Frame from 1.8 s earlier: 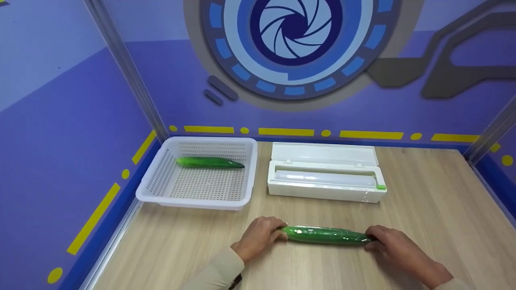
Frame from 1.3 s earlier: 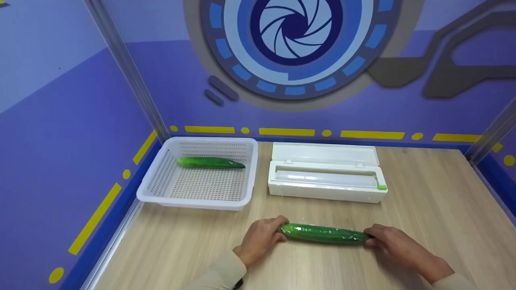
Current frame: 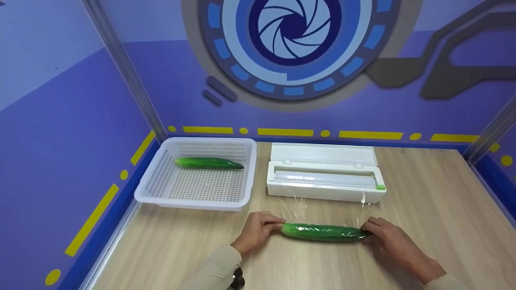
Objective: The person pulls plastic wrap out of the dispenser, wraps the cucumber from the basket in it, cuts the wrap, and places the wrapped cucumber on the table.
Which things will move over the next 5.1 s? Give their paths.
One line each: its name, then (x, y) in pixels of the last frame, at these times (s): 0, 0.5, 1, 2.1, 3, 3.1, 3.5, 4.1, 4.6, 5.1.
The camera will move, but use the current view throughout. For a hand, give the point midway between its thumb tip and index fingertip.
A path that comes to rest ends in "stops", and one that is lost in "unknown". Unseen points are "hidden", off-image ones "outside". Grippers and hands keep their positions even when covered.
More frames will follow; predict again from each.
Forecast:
green cucumber: (325, 233) (321, 230) (325, 226) (324, 220) stops
left hand: (287, 226) (290, 229) (291, 223) (292, 220) (292, 219) (293, 219) stops
right hand: (363, 239) (361, 235) (362, 233) (361, 228) (361, 226) (361, 226) (360, 227) (361, 226) (363, 221) (383, 196)

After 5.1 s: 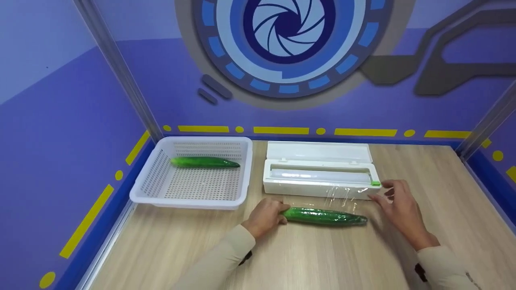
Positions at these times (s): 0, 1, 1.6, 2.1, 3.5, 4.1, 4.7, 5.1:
clear plastic wrap sheet: (322, 204) (323, 204) (324, 204) (324, 205) (337, 206) stops
left hand: (293, 218) (291, 218) (292, 218) (292, 218) (331, 189) (350, 180) (365, 182) (370, 184)
right hand: (378, 193) (369, 184) stops

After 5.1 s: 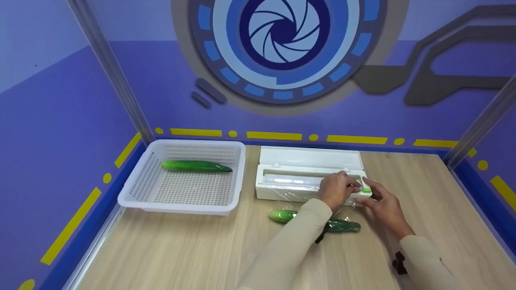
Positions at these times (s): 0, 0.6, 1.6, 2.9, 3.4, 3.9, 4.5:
small green cutter slider: (366, 190) (367, 190) (365, 190) (355, 190) (352, 190) (347, 190) (340, 190)
left hand: (362, 190) (365, 193) (366, 193) (354, 191) (357, 192) (351, 193) (343, 192)

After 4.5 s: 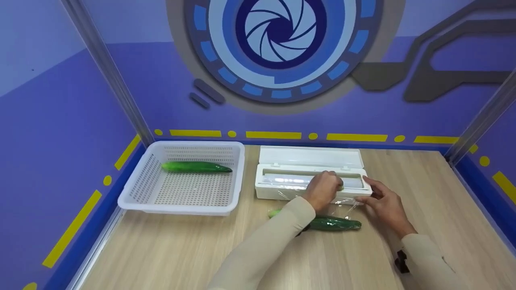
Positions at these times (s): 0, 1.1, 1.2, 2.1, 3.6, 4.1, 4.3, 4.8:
clear plastic wrap sheet: (324, 210) (324, 210) (324, 210) (324, 210) (324, 210) (307, 215) (309, 215) (314, 221)
small green cutter slider: (340, 188) (315, 186) (314, 186) (280, 183) hidden hidden hidden (261, 182)
left hand: (343, 190) (318, 188) (317, 188) (286, 186) (274, 189) (274, 195) (276, 196) (277, 204)
right hand: (363, 190) (363, 190) (363, 190) (363, 189) (365, 190) (365, 201) (363, 204) (366, 211)

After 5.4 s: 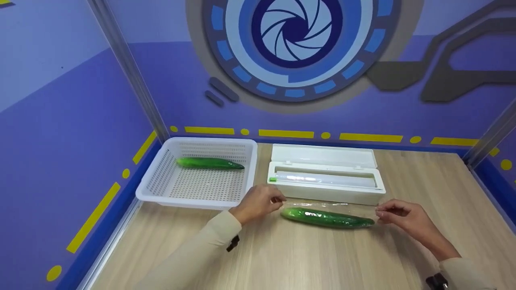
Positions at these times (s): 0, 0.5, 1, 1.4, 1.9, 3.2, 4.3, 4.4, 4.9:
left hand: (286, 205) (287, 209) (287, 220) (288, 226) (290, 224) (293, 210) stops
right hand: (379, 215) (380, 216) (378, 227) (375, 232) (370, 230) (366, 219) (363, 225) (363, 227) (364, 221)

